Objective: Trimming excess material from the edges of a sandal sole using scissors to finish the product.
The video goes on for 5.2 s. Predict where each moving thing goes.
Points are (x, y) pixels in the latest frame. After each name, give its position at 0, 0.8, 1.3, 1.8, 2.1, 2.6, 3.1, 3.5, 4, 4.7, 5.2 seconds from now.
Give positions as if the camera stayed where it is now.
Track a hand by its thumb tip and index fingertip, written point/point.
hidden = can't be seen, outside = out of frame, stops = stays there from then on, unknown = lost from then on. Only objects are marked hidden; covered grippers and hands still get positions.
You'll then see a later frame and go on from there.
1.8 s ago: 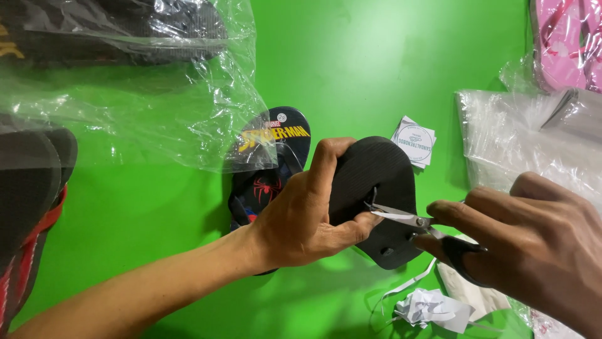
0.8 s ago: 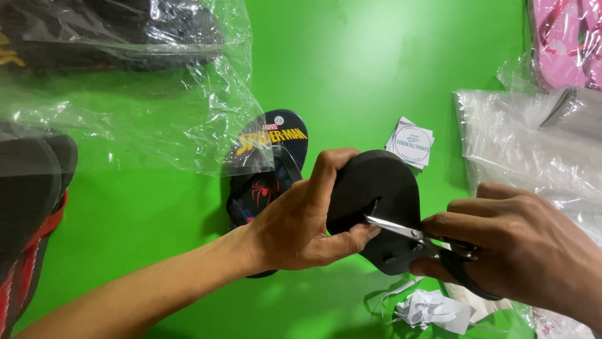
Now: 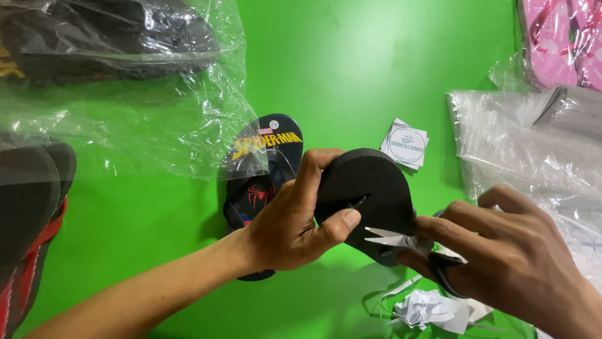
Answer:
black Spider-Man flip-flop: (369, 205) (363, 242) (350, 263) (346, 268) (345, 269) (343, 272) (340, 274) (339, 276) (336, 280) (336, 282) (340, 281)
black-handled scissors: (416, 244) (434, 205) (406, 205) (401, 211) (403, 214) (399, 217) (404, 220) (405, 218) (404, 229) (402, 229) (404, 224)
left hand: (351, 214)/(348, 168) (344, 173)/(338, 169) (357, 181)/(350, 199) (356, 185)/(357, 207) (356, 185)/(354, 208) (357, 189)/(351, 214) (357, 190)/(353, 215) (357, 196)/(354, 218) (361, 205)/(354, 226) (362, 205)/(353, 227) (359, 200)/(360, 223)
right hand: (406, 254)/(415, 232) (448, 212)/(441, 178) (424, 209)/(409, 176) (421, 220)/(409, 188) (428, 214)/(414, 193) (396, 232)/(412, 201) (429, 222)/(417, 199) (403, 264)/(408, 208) (408, 262)/(415, 220) (404, 262)/(416, 222) (412, 238)/(419, 210)

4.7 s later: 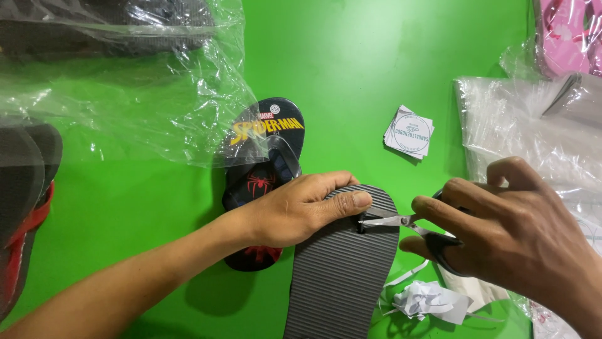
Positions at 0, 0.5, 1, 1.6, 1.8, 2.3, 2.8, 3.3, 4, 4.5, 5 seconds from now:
black Spider-Man flip-flop: (339, 274) (343, 273) (348, 271) (348, 268) (348, 269) (347, 269) (344, 269) (330, 237) (333, 254) stops
black-handled scissors: (407, 220) (409, 215) (410, 208) (406, 206) (405, 208) (402, 207) (407, 211) (405, 208) (399, 203) (393, 204) (393, 208)
left hand: (369, 195)/(357, 218) (364, 190)/(364, 214) (360, 182)/(363, 208) (358, 188)/(362, 203) (356, 189)/(365, 201) (355, 187)/(365, 201) (356, 191)/(358, 205) (345, 155)/(337, 169) (354, 178)/(342, 192) stops
right hand: (408, 254)/(422, 214) (417, 229)/(425, 201) (420, 207)/(425, 189) (412, 208)/(425, 191) (411, 207)/(425, 193) (405, 218)/(414, 193) (397, 249)/(407, 211) (399, 227)/(413, 212) (393, 220)/(412, 185) (381, 224)/(408, 190) (385, 246)/(400, 200)

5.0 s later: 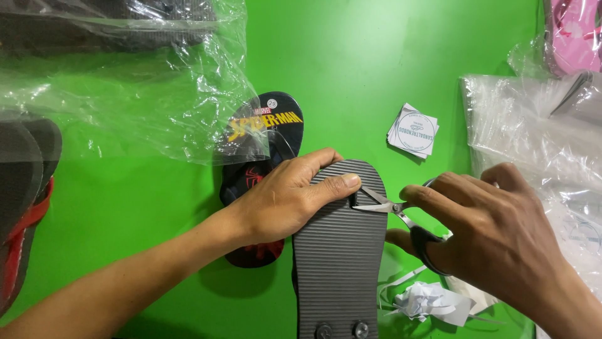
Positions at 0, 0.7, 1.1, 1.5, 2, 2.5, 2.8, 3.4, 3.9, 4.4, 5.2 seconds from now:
black Spider-Man flip-flop: (338, 257) (339, 257) (339, 259) (339, 261) (338, 260) (343, 259) (341, 260) (338, 264) (338, 270) (339, 259) (349, 193)
black-handled scissors: (398, 208) (399, 206) (399, 205) (401, 205) (400, 205) (398, 196) (399, 202) (403, 219) (415, 232) (428, 208) (457, 249)
left hand: (358, 175)/(350, 194) (358, 176)/(352, 194) (358, 178)/(350, 197) (361, 181)/(350, 199) (360, 181)/(348, 200) (354, 174)/(361, 187) (352, 173)/(365, 188) (367, 211)/(365, 199) (369, 220)/(366, 208) (370, 207)/(363, 186) (324, 141)/(330, 109)
right hand: (389, 246)/(404, 200) (387, 244)/(402, 201) (389, 232)/(410, 199) (395, 224)/(415, 200) (396, 219)/(413, 203) (394, 190)/(415, 186) (394, 211)/(408, 196) (395, 260)/(392, 227) (417, 272)/(392, 254) (410, 250)/(412, 203) (436, 294)/(412, 245)

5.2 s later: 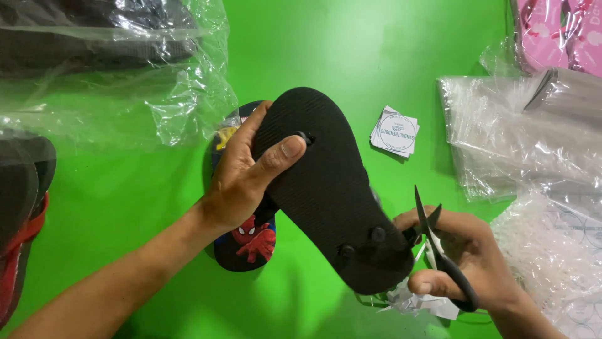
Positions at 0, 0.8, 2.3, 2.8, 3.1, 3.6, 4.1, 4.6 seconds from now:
black Spider-Man flip-flop: (326, 191) (368, 185) (389, 194) (382, 192) (382, 192) (397, 214) (354, 258) (312, 243)
black-handled scissors: (432, 239) (459, 224) (536, 191) (538, 192) (543, 194) (544, 185) (439, 165) (396, 259)
left hand: (298, 143)/(305, 113) (318, 183)/(316, 153) (308, 199)/(307, 199) (310, 186)/(303, 172) (310, 187)/(301, 171) (331, 301)/(350, 205) (357, 229)/(357, 241) (321, 223)/(298, 238)
right hand: (412, 283)/(392, 239) (420, 216)/(442, 204) (470, 207)/(493, 190) (470, 205)/(497, 191) (473, 207)/(499, 193) (485, 202)/(493, 188) (398, 199)/(400, 170) (379, 303)/(380, 264)

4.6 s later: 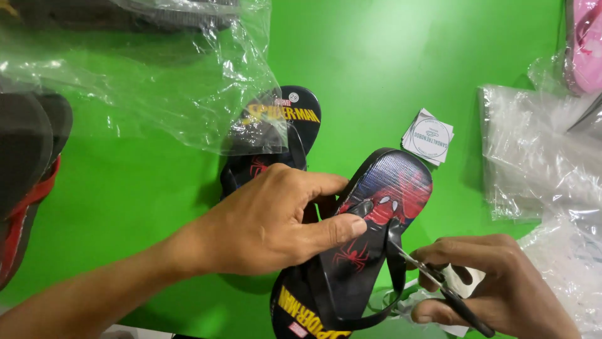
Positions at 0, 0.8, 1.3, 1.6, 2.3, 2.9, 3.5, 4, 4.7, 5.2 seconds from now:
black Spider-Man flip-flop: (353, 247) (324, 250) (318, 261) (336, 244) (346, 139) (348, 152) (355, 161) (353, 166) (341, 167) (338, 170)
black-handled scissors: (429, 273) (436, 276) (474, 211) (477, 192) (455, 235) (411, 245) (405, 257) (407, 262) stops
left hand: (367, 226)/(336, 238) (353, 207)/(306, 224) (353, 222)/(301, 232) (357, 193)/(356, 231) (368, 204)/(365, 232) (366, 220)/(318, 235) (368, 228)/(344, 232) (370, 235)/(371, 228) (364, 239)/(354, 241) (365, 242)/(361, 236)
right hand: (408, 318)/(407, 275) (410, 311)/(404, 272) (433, 248)/(433, 206) (431, 233)/(428, 209) (413, 254)/(442, 213) (389, 266)/(415, 237) (392, 288)/(405, 245) (395, 291)/(415, 259) (392, 292)/(411, 263) (394, 278)/(418, 252)

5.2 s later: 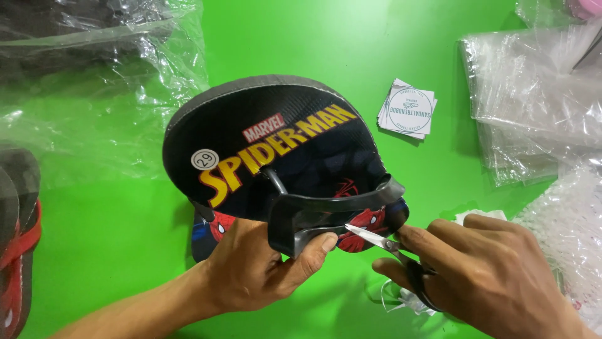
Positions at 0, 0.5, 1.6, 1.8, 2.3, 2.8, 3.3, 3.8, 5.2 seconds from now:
black Spider-Man flip-flop: (292, 171) (289, 158) (279, 153) (264, 179) (261, 197) (256, 197) (252, 200) (264, 190) (266, 185)
left hand: (329, 243)/(329, 235) (326, 230)/(338, 215) (325, 230)/(319, 232) (334, 240)/(331, 241) (335, 249)/(322, 209) (336, 247)/(339, 226) (336, 252)/(336, 243) (325, 267)/(339, 248) (325, 256)/(340, 240)
right hand: (378, 269)/(399, 239) (376, 258)/(406, 244) (421, 308)/(386, 280) (418, 309)/(382, 287) (421, 310)/(385, 300) (428, 315)/(374, 301) (408, 308)/(373, 263) (409, 304)/(382, 265) (407, 300)/(382, 266)

